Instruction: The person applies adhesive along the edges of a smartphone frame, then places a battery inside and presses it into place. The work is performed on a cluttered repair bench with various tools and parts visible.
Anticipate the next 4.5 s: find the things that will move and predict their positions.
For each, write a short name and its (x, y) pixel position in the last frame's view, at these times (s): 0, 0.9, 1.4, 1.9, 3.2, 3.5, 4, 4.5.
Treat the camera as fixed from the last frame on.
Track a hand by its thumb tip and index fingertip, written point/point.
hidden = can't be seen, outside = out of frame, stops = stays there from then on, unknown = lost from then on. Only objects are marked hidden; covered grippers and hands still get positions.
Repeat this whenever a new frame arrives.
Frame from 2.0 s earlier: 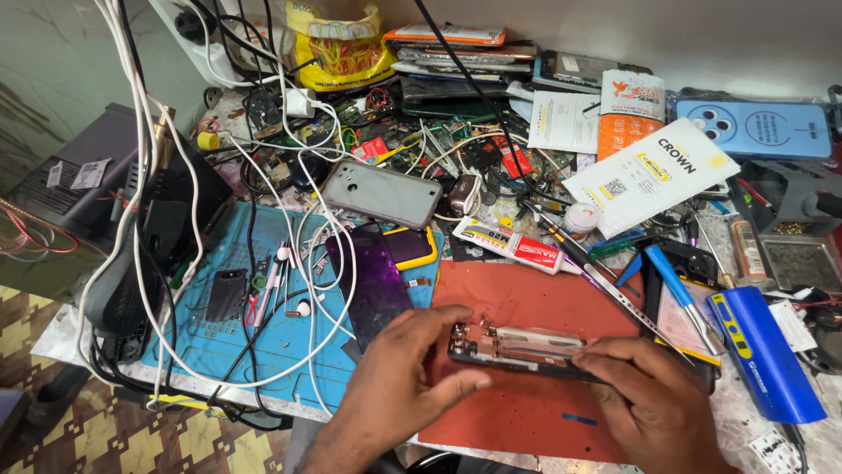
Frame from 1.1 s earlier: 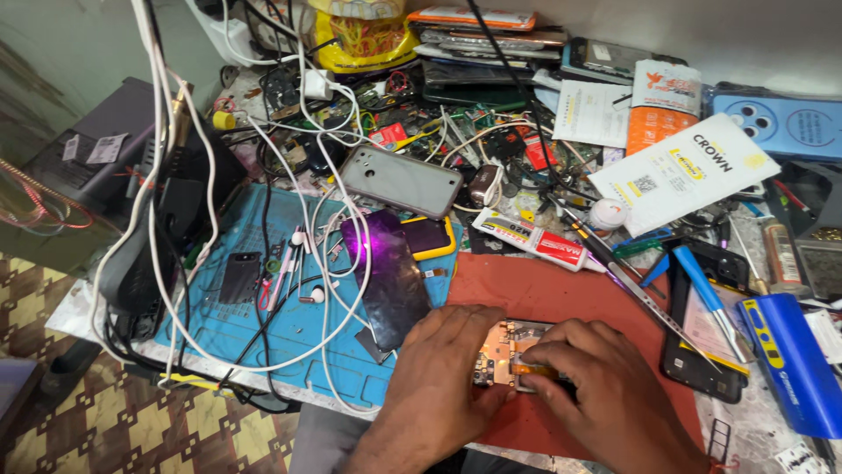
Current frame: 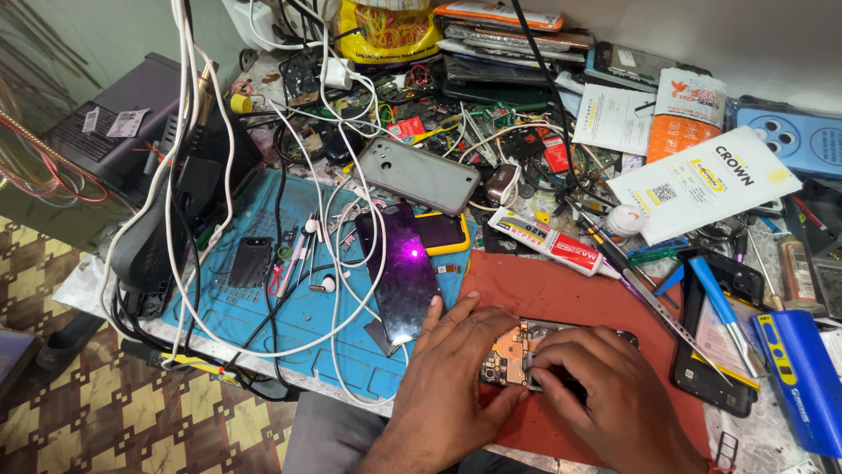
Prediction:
left hand: (517, 394)/(510, 320) (520, 397)/(517, 327) (519, 398)/(512, 324) (518, 401)/(512, 325) (522, 399)/(526, 374) stops
right hand: (539, 379)/(545, 364) (556, 394)/(539, 367) (554, 398)/(534, 372) (558, 402)/(534, 370) (580, 426)/(594, 379) (547, 421)/(564, 371) (527, 417)/(542, 367) (539, 418)/(541, 373)

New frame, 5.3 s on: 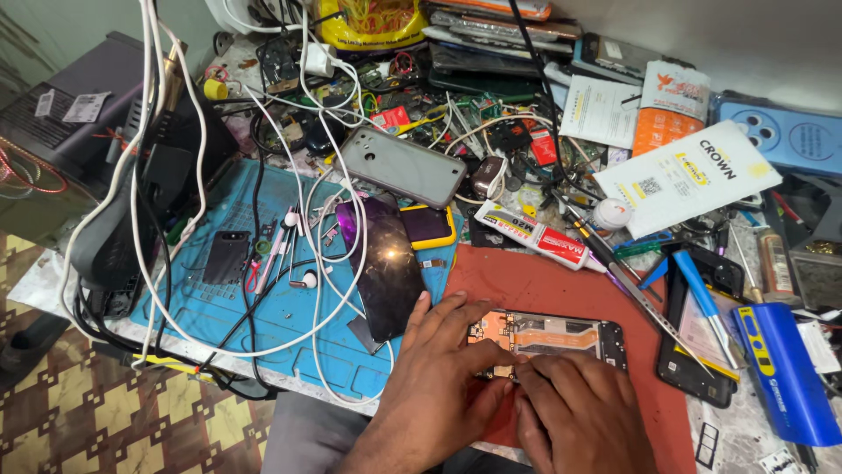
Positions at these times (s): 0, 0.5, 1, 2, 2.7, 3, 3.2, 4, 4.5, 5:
opened smartphone frame: (546, 348) (545, 354) (542, 354) (550, 347) (545, 348) (546, 348) (547, 349) (548, 349) (548, 350) (543, 331)
silver phone battery with yellow edges: (707, 332) (707, 332) (707, 332) (707, 313) (707, 323) (716, 337) (750, 328) (660, 333) (619, 357) (580, 368)
left hand: (501, 389)/(509, 361) (501, 392)/(506, 356) (499, 389)/(506, 327) (516, 371)/(505, 334) (514, 388)/(504, 333) (517, 390)/(504, 334) (517, 389)/(503, 331) (517, 392)/(510, 312) (518, 397)/(507, 327) (553, 374)/(565, 352)
right hand: (525, 404)/(527, 364) (538, 392)/(532, 350) (553, 317)/(554, 312) (684, 329)/(718, 309) (681, 339)/(709, 281) (698, 331)/(713, 293) (760, 311)/(770, 268) (677, 353)/(683, 316) (622, 369)/(625, 377) (580, 393)/(609, 325)

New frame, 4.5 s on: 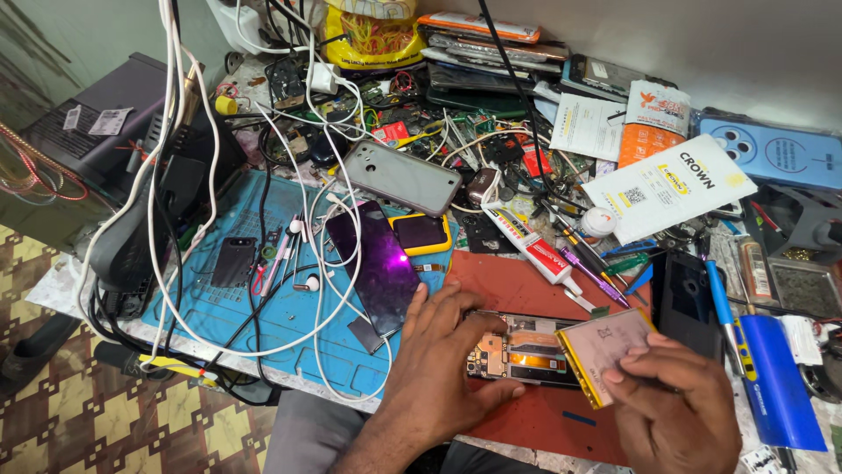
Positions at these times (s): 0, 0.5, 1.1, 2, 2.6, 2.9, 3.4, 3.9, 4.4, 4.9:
opened smartphone frame: (542, 350) (537, 331) (543, 352) (537, 346) (534, 343) (535, 344) (536, 347) (530, 346) (526, 347) (533, 349)
silver phone battery with yellow edges: (609, 355) (572, 365) (591, 347) (547, 343) (543, 341) (541, 344) (540, 346) (531, 349) (527, 353) (541, 351)
left hand: (514, 396)/(502, 328) (546, 372)/(558, 351) (512, 353)/(514, 307) (489, 350)/(488, 333) (492, 351)/(488, 333) (494, 376)/(495, 346) (510, 405)/(503, 361) (499, 408)/(504, 361) stops
right hand: (612, 368)/(615, 374) (573, 391)/(598, 323) (628, 363)/(614, 329) (553, 387)/(534, 332) (553, 358)/(541, 320) (551, 361)/(550, 320) (554, 360)/(552, 330) (549, 360)/(516, 323) (535, 363)/(508, 331) (525, 390)/(540, 309)

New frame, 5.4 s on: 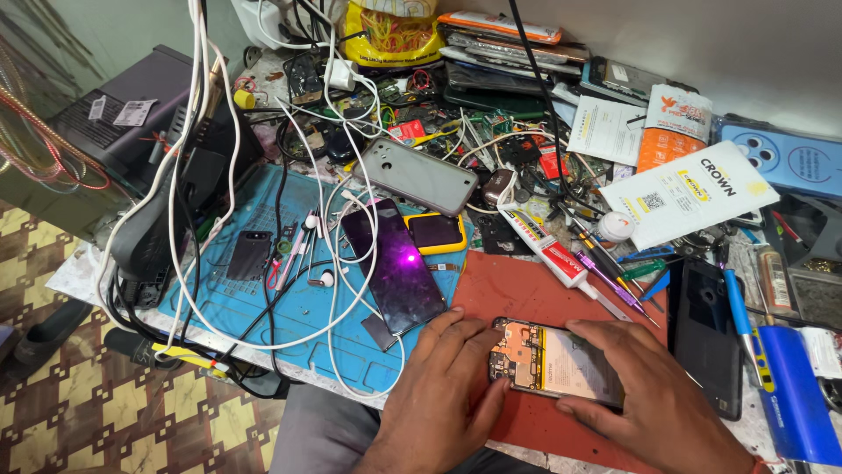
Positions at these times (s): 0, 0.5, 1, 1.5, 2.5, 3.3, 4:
opened smartphone frame: (559, 362) (577, 304) (630, 301) (561, 347) (559, 356) (562, 358) (563, 363)
silver phone battery with yellow edges: (575, 365) (587, 306) (639, 308) (584, 355) (571, 354) (571, 358) (578, 365)
red and white adhesive tube: (547, 246) (547, 246) (547, 246) (547, 246) (547, 246) (547, 246) (553, 230)
left hand: (502, 389)/(495, 330) (492, 385)/(499, 351) (590, 470)/(602, 373) (505, 295)/(490, 246) (526, 396)/(522, 315) (523, 396)/(529, 325) (517, 400)/(521, 319)
right hand: (564, 409)/(575, 319) (592, 331)/(574, 290) (641, 290)/(620, 270) (567, 391)/(583, 322) (552, 405)/(579, 318) (556, 411)/(583, 344) (569, 260)/(581, 233)

